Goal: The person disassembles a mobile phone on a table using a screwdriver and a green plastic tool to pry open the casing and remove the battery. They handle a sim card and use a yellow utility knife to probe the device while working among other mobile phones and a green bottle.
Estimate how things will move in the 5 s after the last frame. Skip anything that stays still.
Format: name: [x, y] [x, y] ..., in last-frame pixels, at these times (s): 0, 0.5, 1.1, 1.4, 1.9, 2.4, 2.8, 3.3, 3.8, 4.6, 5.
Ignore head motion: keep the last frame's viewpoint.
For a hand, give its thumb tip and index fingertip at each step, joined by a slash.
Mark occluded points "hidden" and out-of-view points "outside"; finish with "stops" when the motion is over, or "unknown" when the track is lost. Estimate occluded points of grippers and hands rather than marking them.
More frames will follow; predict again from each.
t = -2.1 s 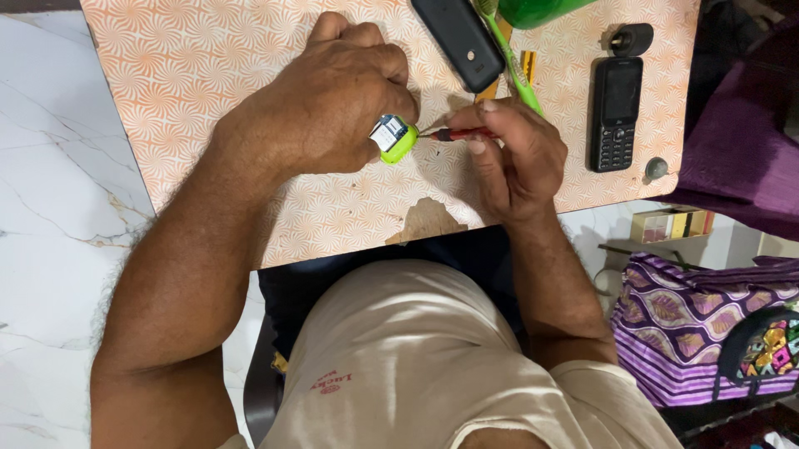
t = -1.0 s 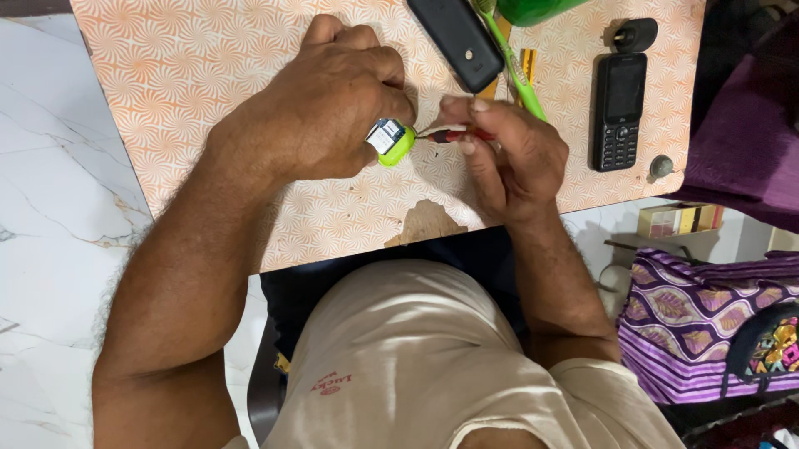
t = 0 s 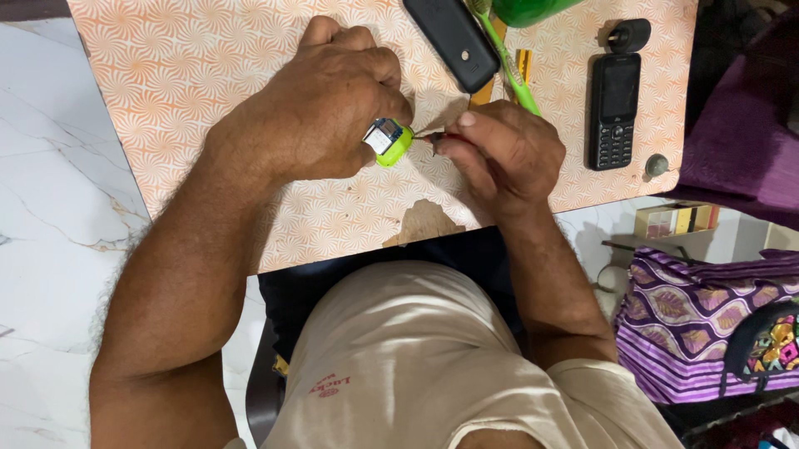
red precision screwdriver: [447, 137] [449, 135] [444, 132] [443, 134] [443, 133] [439, 134] [455, 134] [436, 133] [444, 133] [450, 131] [460, 119]
right hand: [434, 140]/[463, 117] [449, 126]/[465, 108] [442, 133]/[466, 111] [445, 130]/[460, 109] [451, 128]/[461, 107] [445, 128]/[460, 109] [442, 135]/[463, 111] [445, 126]/[459, 110] [427, 136]/[463, 117] [420, 139]/[455, 111] [438, 122]/[463, 86]

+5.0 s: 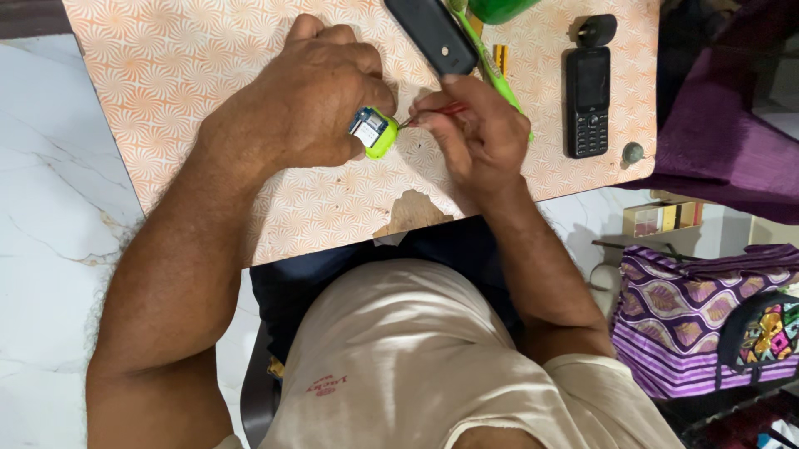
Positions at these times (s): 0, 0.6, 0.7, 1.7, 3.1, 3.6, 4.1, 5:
lime green and black keypad phone: [368, 127] [372, 119] [373, 117] [399, 112] [394, 110] [394, 112] [395, 112] [375, 127]
red precision screwdriver: [447, 110] [482, 129] [480, 130] [511, 120] [512, 122] [510, 120] [509, 118] [451, 150]
left hand: [361, 141]/[384, 121] [373, 155]/[385, 100] [374, 154]/[385, 100] [432, 124]/[419, 110] [434, 131]/[422, 118] [433, 128]/[418, 120] [429, 128]/[416, 120] [366, 149]/[382, 106]
right hand: [426, 115]/[448, 77] [469, 131]/[501, 99] [466, 132]/[495, 100] [502, 117]/[565, 100] [516, 121]/[590, 96] [514, 119]/[589, 92] [510, 117]/[582, 90] [434, 155]/[464, 129]

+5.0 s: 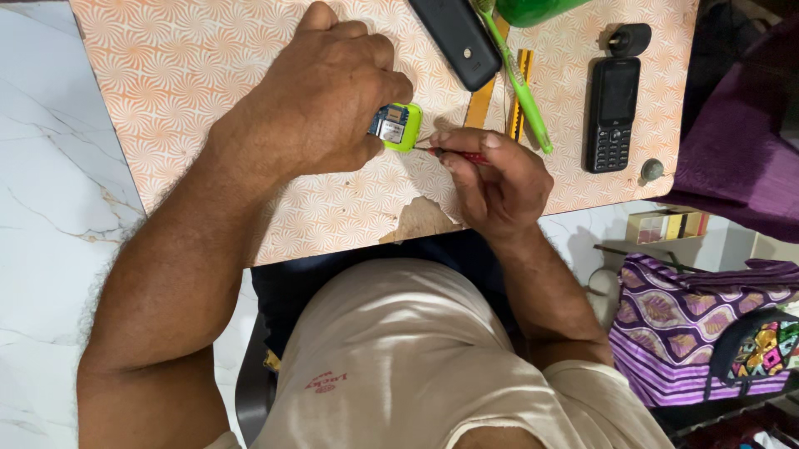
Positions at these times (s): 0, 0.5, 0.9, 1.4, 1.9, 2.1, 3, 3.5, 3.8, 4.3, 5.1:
red precision screwdriver: [469, 156] [471, 156] [469, 156] [470, 158] [458, 161] [458, 160] [466, 148] [457, 153] [443, 151] [434, 147] [440, 144]
right hand: [449, 158]/[486, 136] [449, 157]/[488, 133] [446, 159]/[483, 133] [447, 157]/[489, 134] [438, 161]/[475, 145] [440, 161]/[475, 145] [440, 149]/[480, 121] [442, 158]/[466, 134] [453, 150]/[452, 127] [425, 153]/[452, 133] [430, 143]/[453, 121]

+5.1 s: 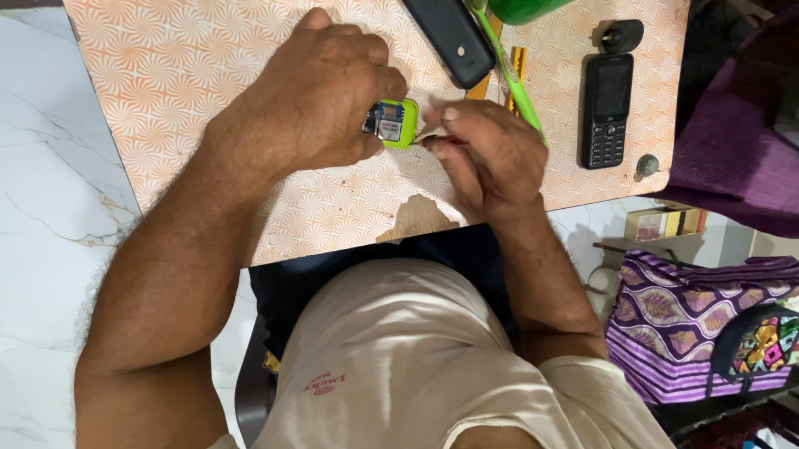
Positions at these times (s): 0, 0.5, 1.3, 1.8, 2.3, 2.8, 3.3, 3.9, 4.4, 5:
red precision screwdriver: [436, 142] [432, 144] [440, 133] [436, 142] [428, 143] [426, 143] [421, 142] [441, 137] [431, 142] [461, 135]
right hand: [426, 142]/[449, 119] [433, 135]/[444, 122] [441, 131]/[453, 100] [427, 145]/[449, 128] [432, 137]/[439, 117] [426, 140]/[428, 119] [416, 137]/[423, 111] [439, 134]/[458, 107] [430, 138]/[448, 112] [420, 139]/[457, 109]

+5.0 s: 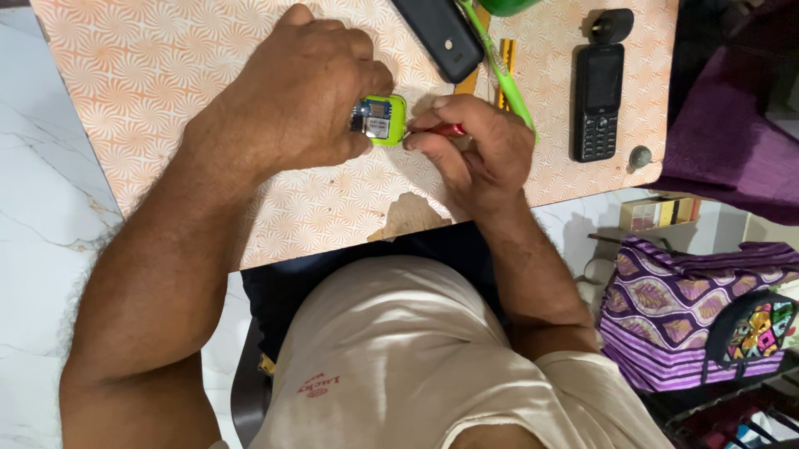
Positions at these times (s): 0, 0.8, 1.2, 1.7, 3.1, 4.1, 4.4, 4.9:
lime green and black keypad phone: [373, 118] [378, 117] [377, 117] [379, 116] [376, 112] [386, 95] [382, 90] [362, 70]
red precision screwdriver: [447, 130] [418, 139] [423, 138] [422, 139] [565, 81] [546, 117] stops
left hand: [360, 142]/[374, 103] [367, 137]/[375, 99] [363, 139]/[380, 94] [364, 141]/[374, 96] [335, 136]/[364, 96] [355, 62]/outside [348, 23]/[390, 16] [329, 17]/outside
right hand: [406, 135]/[441, 103] [412, 136]/[430, 129] [431, 130]/[440, 114] [412, 143]/[439, 126] [513, 146]/[534, 129] [407, 134]/[406, 93] [404, 127]/[399, 105] [380, 124]/[395, 99]

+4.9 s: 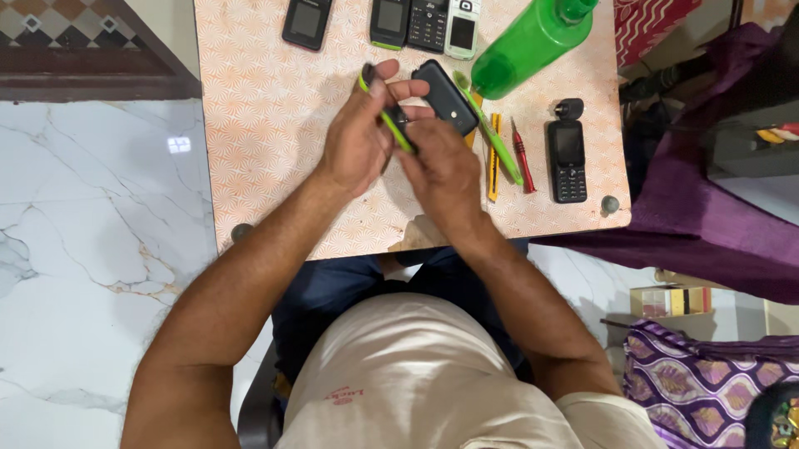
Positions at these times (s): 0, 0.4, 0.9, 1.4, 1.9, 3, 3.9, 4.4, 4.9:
lime green and black keypad phone: [387, 112] [384, 108] [398, 124] [404, 142] [400, 145] [405, 149] [394, 145] [394, 150] [398, 158]
left hand: [369, 79]/[398, 65] [344, 66]/[408, 80] [368, 76]/[423, 114] [371, 76]/[436, 123] [366, 77]/[428, 139] [408, 105]/[433, 137] [414, 147]/[423, 126] [413, 152]/[427, 121] [421, 135]/[428, 140]
right hand: [398, 150]/[409, 128] [390, 169]/[383, 149] [399, 125]/[422, 103] [420, 102]/[423, 105] [418, 108]/[421, 120] [436, 130]/[420, 110] [516, 135]/[518, 125] [487, 129]/[496, 131] [492, 135]/[502, 119]

